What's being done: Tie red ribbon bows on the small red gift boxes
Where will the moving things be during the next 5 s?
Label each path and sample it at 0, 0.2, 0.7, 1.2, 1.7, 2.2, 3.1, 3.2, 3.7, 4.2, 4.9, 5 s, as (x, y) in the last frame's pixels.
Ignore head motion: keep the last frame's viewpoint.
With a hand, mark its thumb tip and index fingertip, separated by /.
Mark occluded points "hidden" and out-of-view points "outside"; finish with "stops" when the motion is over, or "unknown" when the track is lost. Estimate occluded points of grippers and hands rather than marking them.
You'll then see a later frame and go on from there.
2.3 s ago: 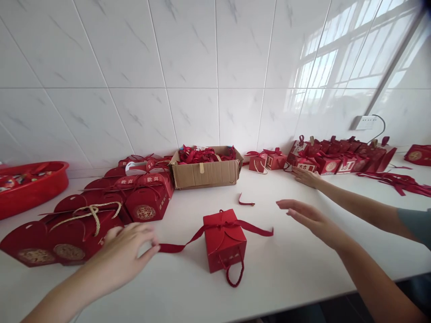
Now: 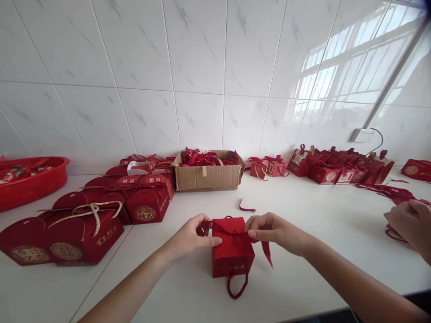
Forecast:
red satin ribbon: (232, 233) (234, 230) (232, 221) (231, 226) (228, 223) (233, 222) (231, 225) (231, 225) (229, 223) (231, 222) (227, 225) (227, 225)
left hand: (222, 239)/(213, 231) (222, 241)/(214, 227) (230, 214)/(229, 219) (213, 215)/(205, 232) (230, 205)/(224, 218) (235, 226)/(232, 218) (226, 227)/(227, 232) (226, 227)/(226, 231) (225, 227)/(224, 224) (226, 228)/(227, 230) (218, 227)/(222, 232) (218, 227)/(222, 232)
right hand: (249, 232)/(256, 244) (244, 223)/(240, 229) (236, 219)/(233, 215) (234, 219)/(233, 230) (230, 233)/(226, 238) (231, 222)/(236, 239) (237, 226)/(231, 232) (236, 225)/(232, 233) (233, 222)/(226, 229) (234, 222)/(225, 224) (236, 232)/(227, 228) (239, 231)/(230, 228)

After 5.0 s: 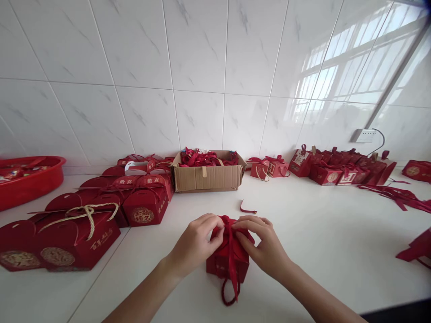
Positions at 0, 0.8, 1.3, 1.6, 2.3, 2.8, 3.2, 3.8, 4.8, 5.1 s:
red satin ribbon: (228, 228) (227, 233) (224, 237) (224, 242) (224, 240) (224, 240) (225, 238) (227, 240) (234, 231) (229, 231)
left hand: (219, 230)/(223, 236) (219, 230)/(223, 233) (217, 223)/(222, 215) (223, 229)/(223, 226) (215, 226)/(220, 228) (215, 237)/(224, 228) (222, 229)/(223, 228) (228, 227)/(226, 229) (228, 231)/(228, 223) (224, 232)/(228, 219)
right hand: (241, 234)/(232, 232) (244, 227)/(227, 231) (240, 236)/(222, 244) (241, 236)/(222, 244) (238, 239)/(223, 247) (238, 241)/(224, 247) (239, 240)/(224, 249) (240, 240)/(227, 251) (248, 221)/(248, 220) (236, 234)/(230, 227)

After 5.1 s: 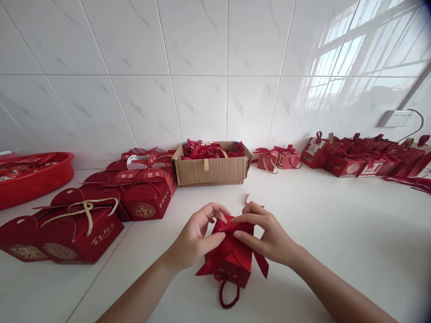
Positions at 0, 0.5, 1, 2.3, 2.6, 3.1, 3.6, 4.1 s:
red gift box with red cord handle: (231, 253) (230, 257) (230, 256) (228, 239) (279, 196) (315, 165) stops
red satin ribbon: (229, 233) (226, 238) (234, 232) (230, 218) (279, 182) (322, 158) stops
red gift box with gold rope handle: (82, 232) (82, 232) (82, 232) (82, 232) (82, 232) (82, 232) (82, 232) (84, 242)
left hand: (224, 233)/(229, 218) (221, 234)/(220, 223) (228, 229)/(228, 231) (226, 219)/(225, 216) (212, 207)/(209, 200) (225, 222)/(223, 215) (207, 223)/(208, 211) (95, 237)/(82, 224)
right hand: (238, 235)/(231, 227) (237, 242)/(234, 245) (240, 232)/(238, 231) (247, 276)/(236, 204) (286, 198)/(295, 171) (271, 198)/(271, 188) (264, 206)/(260, 199) (264, 207)/(260, 200)

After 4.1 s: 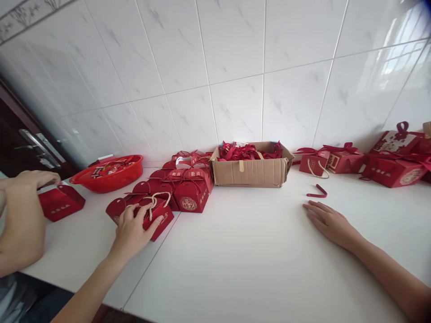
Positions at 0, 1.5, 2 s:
red gift box with gold rope handle: (152, 219) (269, 230) (273, 230)
left hand: (158, 217)/(151, 206) (252, 212)/(256, 213) (274, 220)/(260, 195)

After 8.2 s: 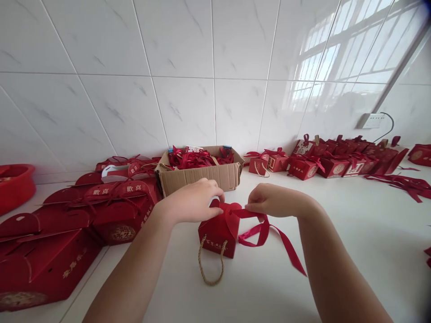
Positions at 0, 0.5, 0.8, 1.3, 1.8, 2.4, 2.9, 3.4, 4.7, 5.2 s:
red satin ribbon: (259, 226) (258, 225) (257, 227) (256, 228) (245, 230) (247, 201) (245, 221) (242, 227) (242, 219) (240, 208)
left hand: (224, 208)/(224, 205) (228, 212)/(227, 211) (228, 211)/(226, 213) (224, 209)/(227, 211) (226, 188)/(224, 194) (207, 214)/(205, 216) (207, 204)/(208, 205) (207, 207)/(208, 206) (209, 206)/(209, 207) (199, 199)/(197, 201)
right hand: (252, 208)/(265, 218) (249, 210)/(260, 218) (243, 209)/(254, 220) (241, 211)/(252, 220) (232, 198)/(225, 196) (311, 149)/(303, 147) (231, 193)/(232, 197) (223, 207)/(225, 208) (242, 223)/(250, 223) (252, 213)/(249, 211)

